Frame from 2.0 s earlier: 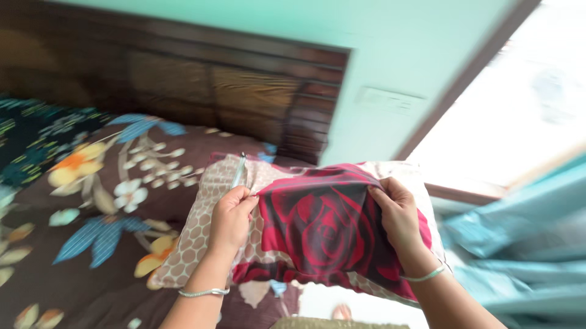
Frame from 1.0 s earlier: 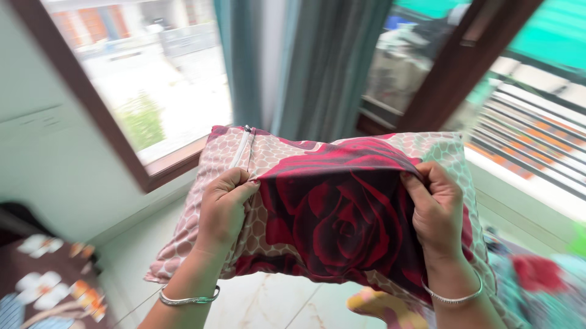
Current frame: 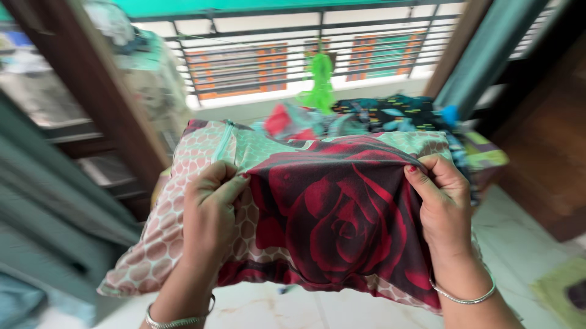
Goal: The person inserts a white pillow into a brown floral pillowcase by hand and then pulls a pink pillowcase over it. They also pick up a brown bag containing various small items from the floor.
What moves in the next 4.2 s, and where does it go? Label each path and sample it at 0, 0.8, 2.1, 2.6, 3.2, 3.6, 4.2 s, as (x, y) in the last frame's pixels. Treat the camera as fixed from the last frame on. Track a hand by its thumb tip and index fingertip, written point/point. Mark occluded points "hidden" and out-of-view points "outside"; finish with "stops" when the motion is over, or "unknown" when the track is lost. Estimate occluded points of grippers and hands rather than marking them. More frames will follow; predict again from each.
red rose print pillow: (316, 215) (415, 164) (401, 121) (419, 116) (419, 116) hidden hidden
left hand: (243, 178)/(244, 189) (362, 131)/(365, 140) (392, 119)/(381, 105) (395, 114)/(392, 115) (370, 134)/(359, 131) (222, 270)/(214, 257) unknown
right hand: (410, 168)/(411, 172) (499, 116)/(502, 124) (412, 118)/(406, 105) (417, 101)/(409, 101) (378, 86)/(370, 87) (254, 142)/(240, 150) unknown

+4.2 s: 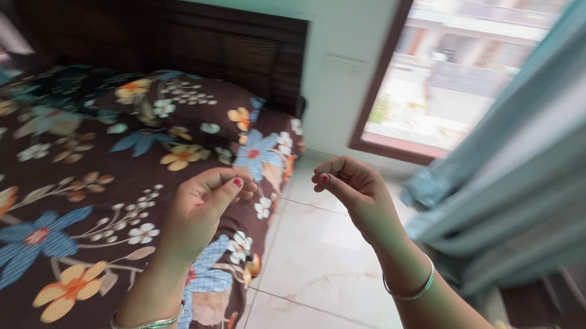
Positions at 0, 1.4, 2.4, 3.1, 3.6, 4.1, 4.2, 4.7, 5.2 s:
brown floral pillowcase: (179, 105) (193, 104) (167, 82) (136, 173) (133, 182) (134, 175) (136, 177) (138, 182) (133, 179)
pink pillow: hidden hidden hidden (150, 173) (157, 175) (131, 184) (126, 190) (135, 200) (144, 190)
left hand: (237, 181)/(250, 180) (182, 70)/(184, 72) (137, 78)/(123, 85) (109, 190)/(111, 190) (128, 200)/(132, 203) (125, 194)/(128, 202) (118, 202)/(114, 209) (130, 225)/(127, 224) (126, 222)/(127, 218)
right hand: (324, 177)/(318, 177) (240, 90)/(247, 89) (167, 84)/(159, 68) (153, 161)/(148, 162) (173, 186)/(168, 193) (137, 179)/(124, 185) (141, 181)/(134, 182) (140, 206)/(132, 214) (138, 210)/(126, 217)

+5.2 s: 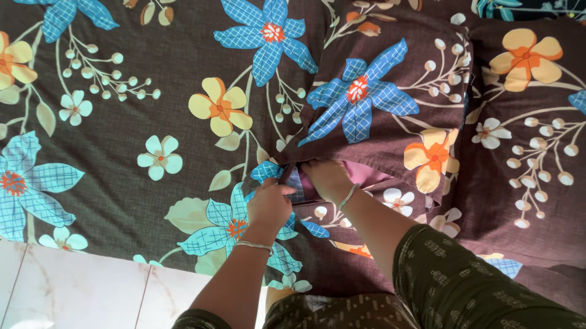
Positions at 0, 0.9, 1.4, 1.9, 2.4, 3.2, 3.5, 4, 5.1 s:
brown floral pillowcase: (375, 128) (408, 303) (408, 241) (499, 243) (501, 134) (472, 269) (423, 251) (474, 274) outside
pink pillow: (353, 174) outside outside outside outside outside outside outside outside
left hand: (284, 199)/(294, 192) (502, 260)/(565, 160) (376, 189)/(410, 162) (519, 176)/(545, 144) (463, 113)/(496, 102) (480, 205)/(514, 169) (402, 199)/(417, 188) (469, 203)/(508, 208) (523, 189)/outside

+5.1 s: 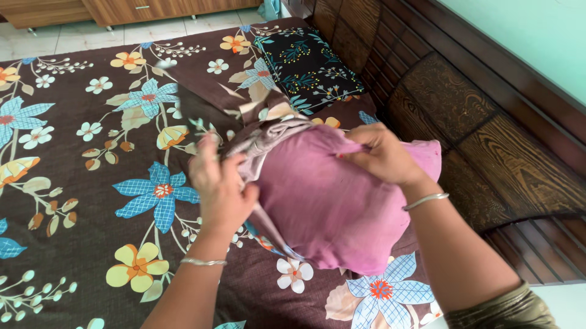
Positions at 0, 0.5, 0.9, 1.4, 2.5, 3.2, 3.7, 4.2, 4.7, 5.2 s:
brown floral pillowcase: (240, 137) (263, 232) (278, 219) (280, 214) (232, 214) (164, 229) (232, 226) (241, 267) outside hidden
pink pillow: (334, 196) (354, 187) (356, 182) (359, 185) (304, 219) (292, 192) (275, 203) stops
left hand: (248, 183)/(239, 160) (233, 188)/(235, 174) (275, 172)/(275, 161) (281, 183)/(268, 164) (238, 174)/(243, 156) (92, 222)/(76, 213) (225, 180)/(215, 151) (184, 260)/(177, 244) outside unknown
right hand: (343, 158)/(341, 151) (360, 166)/(343, 153) (294, 213)/(287, 183) (299, 208)/(307, 170) (288, 201)/(282, 163) (321, 138)/(325, 116) (246, 225)/(245, 172) (245, 182)/(235, 185) outside outside

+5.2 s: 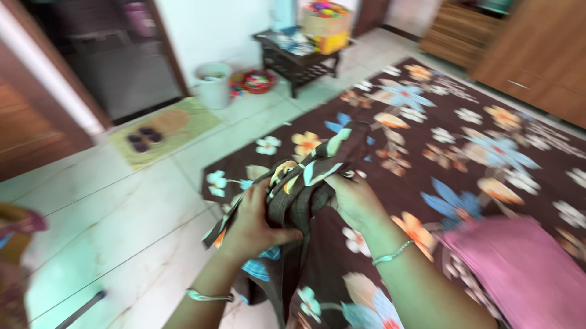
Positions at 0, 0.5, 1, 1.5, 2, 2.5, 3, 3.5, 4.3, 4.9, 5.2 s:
brown floral pillowcase: (293, 201) (201, 163) (165, 111) (158, 60) (158, 26) (174, 13) (187, 29) (188, 27) (188, 27) hidden hidden
left hand: (297, 236)/(270, 177) (180, 174)/(175, 175) (141, 96)/(142, 97) (156, 52)/(154, 47) (144, 25)/(147, 25) (165, 18)/(169, 19) (162, 13)/(165, 14) (163, 15)/(166, 14) outside (217, 14)/(219, 14) (211, 30)/(213, 31)
right hand: (324, 173)/(317, 168) (255, 106)/(251, 107) (184, 115)/(184, 90) (160, 69)/(168, 57) (170, 20)/(172, 22) (183, 7)/(187, 8) (192, 25)/(197, 27) (202, 30)/(203, 30) outside (212, 19)/(212, 21) (189, 39)/(192, 43)

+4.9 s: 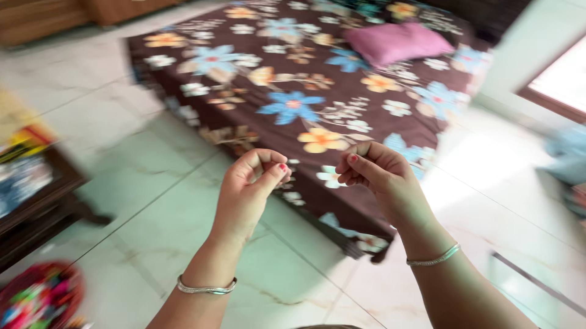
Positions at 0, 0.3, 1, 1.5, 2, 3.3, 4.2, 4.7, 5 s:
pink pillow: (398, 43) (398, 43) (398, 43) (398, 43) (398, 43) (398, 43) (391, 30) (393, 30) (405, 12)
left hand: (281, 166)/(284, 162) (413, 140)/(417, 136) outside outside outside outside (395, 14)/(386, 6) (393, 14)/(391, 14) outside
right hand: (354, 153)/(347, 160) (507, 149)/(494, 153) outside outside outside outside (427, 15)/(428, 9) (432, 7)/(432, 7) outside

